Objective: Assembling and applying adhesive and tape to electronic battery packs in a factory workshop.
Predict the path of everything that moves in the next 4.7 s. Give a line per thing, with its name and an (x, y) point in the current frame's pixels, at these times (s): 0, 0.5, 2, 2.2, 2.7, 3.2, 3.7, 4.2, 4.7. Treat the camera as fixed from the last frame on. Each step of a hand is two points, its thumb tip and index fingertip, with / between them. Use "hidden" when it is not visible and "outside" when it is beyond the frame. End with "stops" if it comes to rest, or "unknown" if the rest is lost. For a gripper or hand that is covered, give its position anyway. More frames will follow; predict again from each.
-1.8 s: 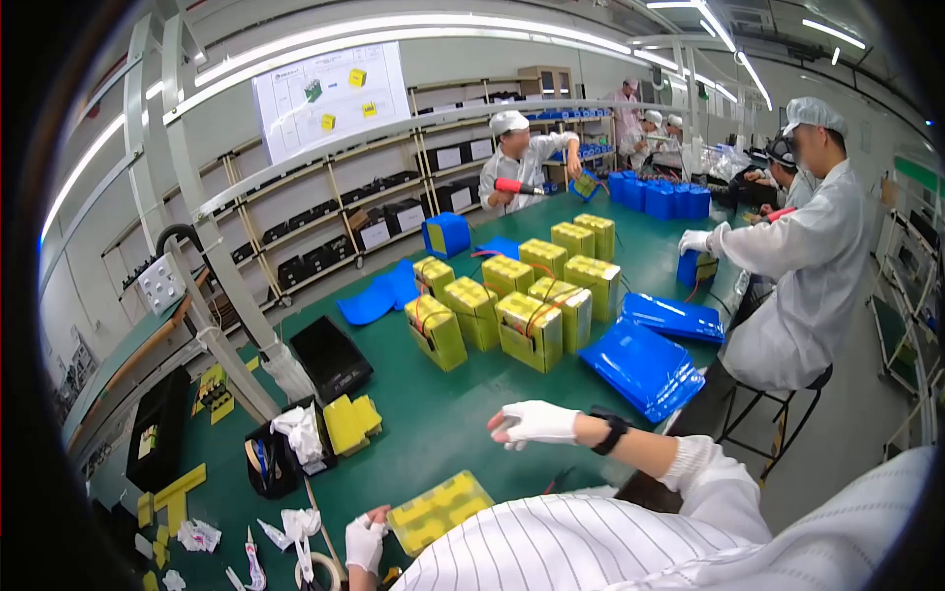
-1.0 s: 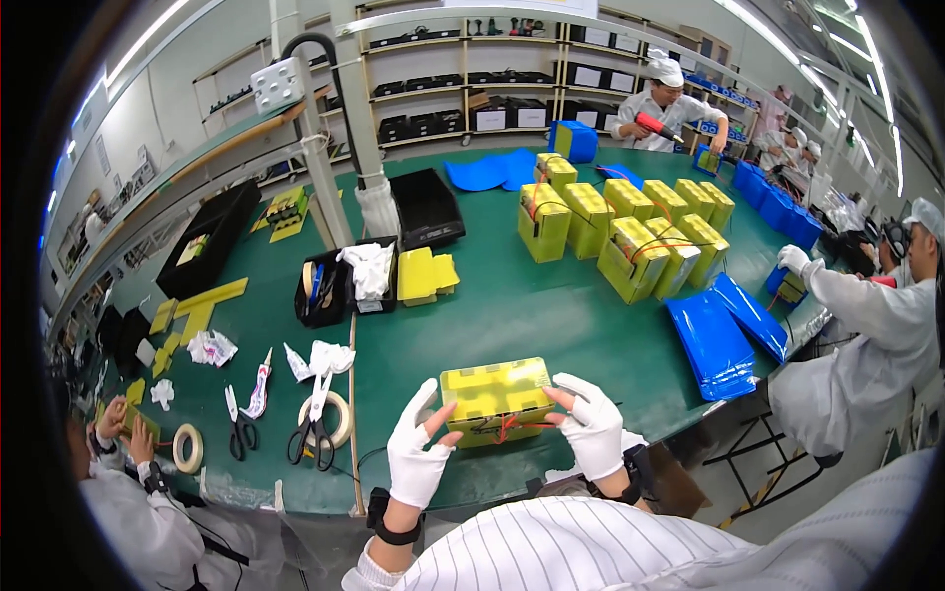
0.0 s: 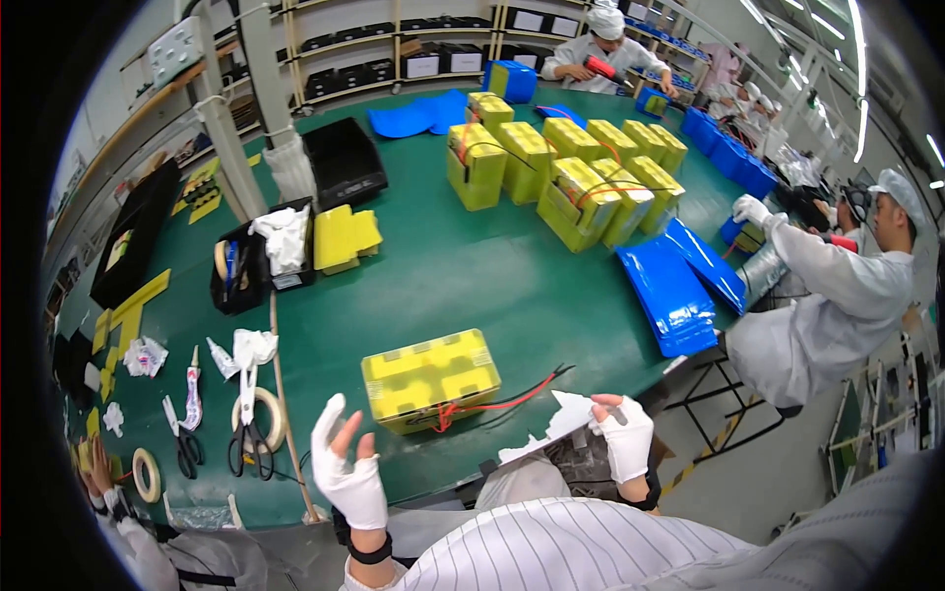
left hand: (365, 441)/(355, 414) (361, 460)/(361, 442) (379, 439)/(371, 417) (387, 433)/(387, 404) (423, 420)/(435, 393) (423, 427)/(435, 396) (436, 424)/(434, 396) (436, 412)/(436, 391) (414, 413)/(424, 385)
right hand: (593, 408)/(594, 400) (582, 442)/(578, 448) (546, 429)/(545, 415) (461, 423)/(455, 425) (454, 423)/(450, 427) (450, 426)/(446, 427) (452, 427)/(448, 428) (471, 440)/(440, 430) (461, 502)/(439, 494)

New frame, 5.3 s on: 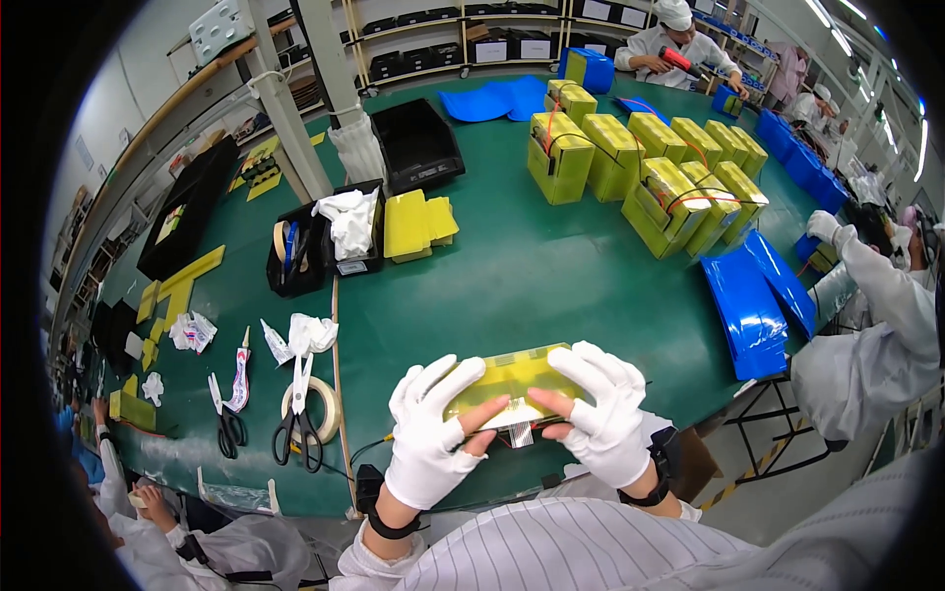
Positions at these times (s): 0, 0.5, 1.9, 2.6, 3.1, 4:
left hand: (492, 436)/(503, 398) (474, 424)/(482, 393) (479, 431)/(492, 415) (522, 459)/(523, 416) (510, 429)/(521, 414) (515, 434)/(520, 418)
right hand: (546, 429)/(540, 389) (527, 456)/(511, 406) (549, 416)/(543, 400) stops

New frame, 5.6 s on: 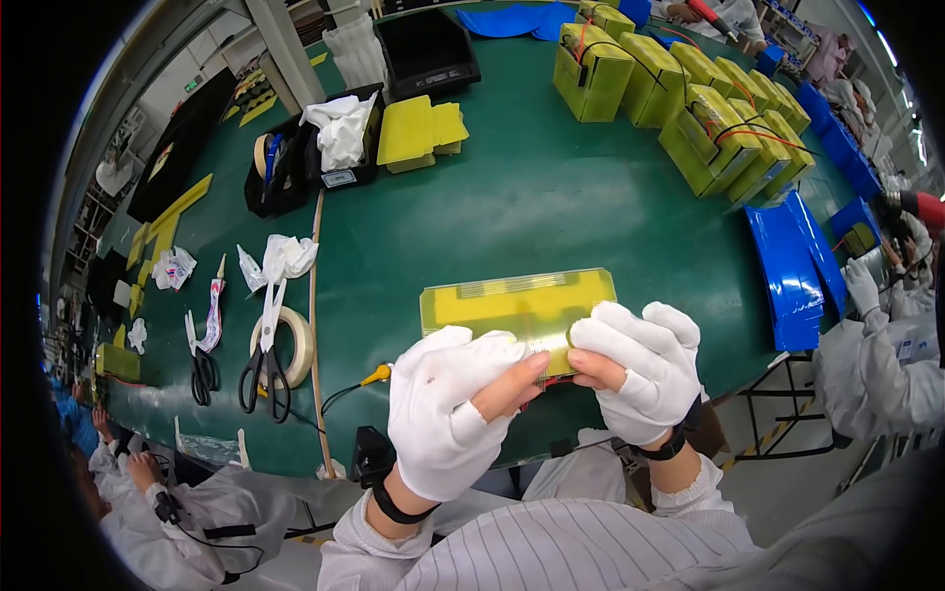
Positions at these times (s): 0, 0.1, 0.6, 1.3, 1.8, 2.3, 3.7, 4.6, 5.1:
left hand: (533, 394)/(546, 360) (530, 388)/(546, 362) (528, 379)/(546, 357) (525, 386)/(543, 363) (518, 385)/(543, 368) (511, 384)/(544, 361) (514, 379)/(539, 366) (519, 376)/(541, 362) (503, 392)/(525, 381)
right hand: (569, 379)/(570, 350) (569, 378)/(570, 351) (572, 375)/(572, 346) (571, 374)/(570, 349) (569, 373)/(570, 348) (568, 373)/(568, 351) (570, 369)/(568, 349) (569, 369)/(569, 350) (603, 364)/(609, 338)

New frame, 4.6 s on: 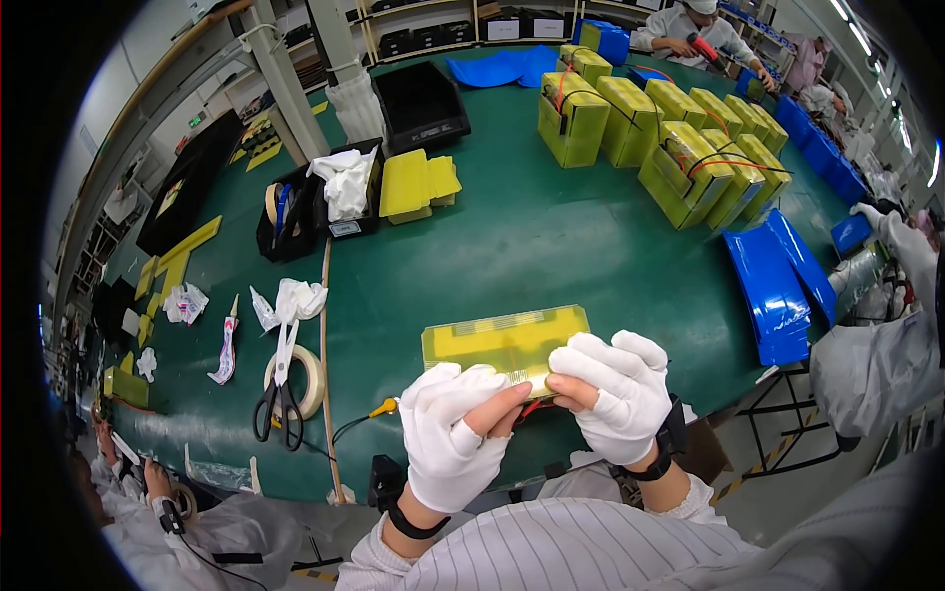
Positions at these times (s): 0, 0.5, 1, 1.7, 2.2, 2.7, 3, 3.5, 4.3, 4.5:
yellow battery pack with red and black wires: (506, 353) (514, 361) (507, 365) (511, 370) (515, 385) (521, 371) (511, 365) (508, 365) (511, 365) (515, 362)
left hand: (511, 403)/(526, 387) (498, 418)/(514, 404) (452, 409)/(442, 380) (456, 399)/(437, 352) (461, 411)/(442, 321) (476, 388)/(465, 330) (489, 390)/(483, 338) (444, 373)/(435, 326) (466, 416)/(430, 332) (460, 412)/(429, 327)
right hand: (554, 395)/(552, 377) (586, 389)/(588, 364) (571, 393)/(575, 365) (583, 381)/(589, 352) (577, 370)/(580, 294) (558, 371)/(546, 322) (537, 382)/(515, 323) (549, 355)/(529, 311) (577, 397)/(585, 312) (578, 397)/(584, 310)

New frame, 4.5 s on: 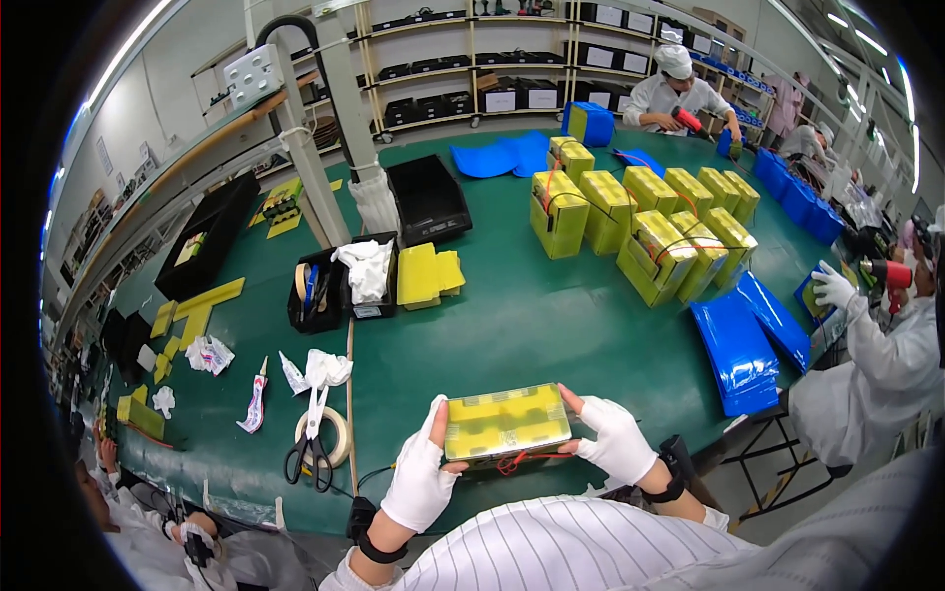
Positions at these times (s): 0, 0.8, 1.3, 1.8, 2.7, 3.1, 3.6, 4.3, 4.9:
yellow battery pack with red and black wires: (506, 426) (498, 396) (508, 419) (503, 449) stops
white adhesive tube: (255, 399) (255, 399) (255, 399) (255, 399) (255, 399) (255, 399) (263, 378) (474, 466) (581, 411)
left hand: (464, 465)/(441, 400) (458, 355)/(443, 381) (464, 383)/(456, 397) (411, 425)/(414, 410) (322, 470)/(270, 456) (281, 436)/(253, 425) (266, 385)/(257, 387) (476, 477)/(469, 436) (447, 489)/(434, 463)
right hand: (559, 452)/(561, 385) (519, 350)/(525, 340) (534, 383)/(539, 381) (616, 403)/(609, 389) (680, 397)/(681, 388) (673, 401)/(673, 393) (657, 411)/(657, 401) (513, 458)/(462, 495) (599, 417)/(568, 396)

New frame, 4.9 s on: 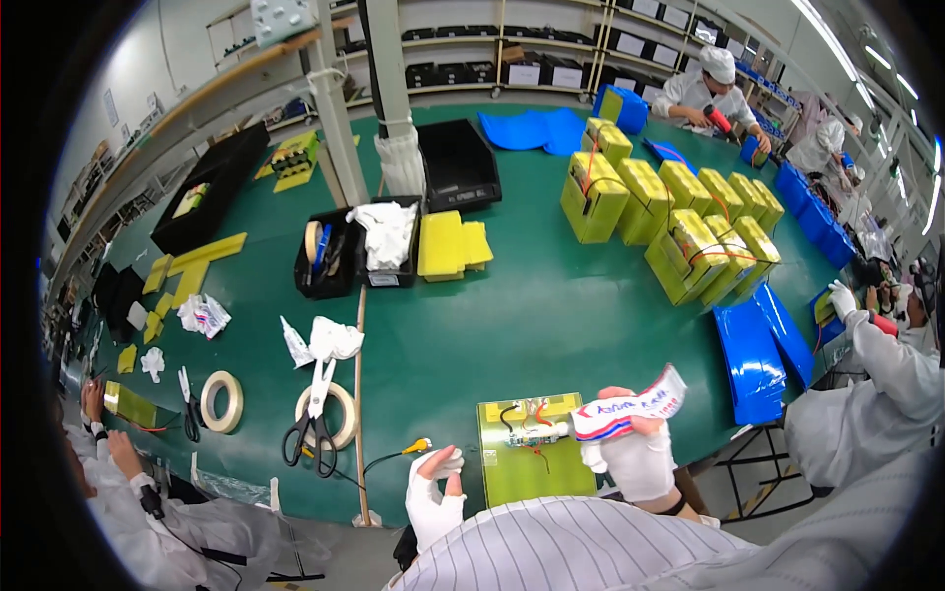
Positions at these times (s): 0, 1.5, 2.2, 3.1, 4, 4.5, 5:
white adhesive tube: (623, 412) (603, 390) (607, 390) (608, 397) (608, 403) (615, 402) (635, 396)
right hand: (637, 419)/(603, 393) (586, 391)/(594, 388) (589, 390)/(600, 386) (588, 397)/(603, 390) (585, 407)/(601, 394) (589, 407)/(605, 396) (612, 396)/(627, 387)

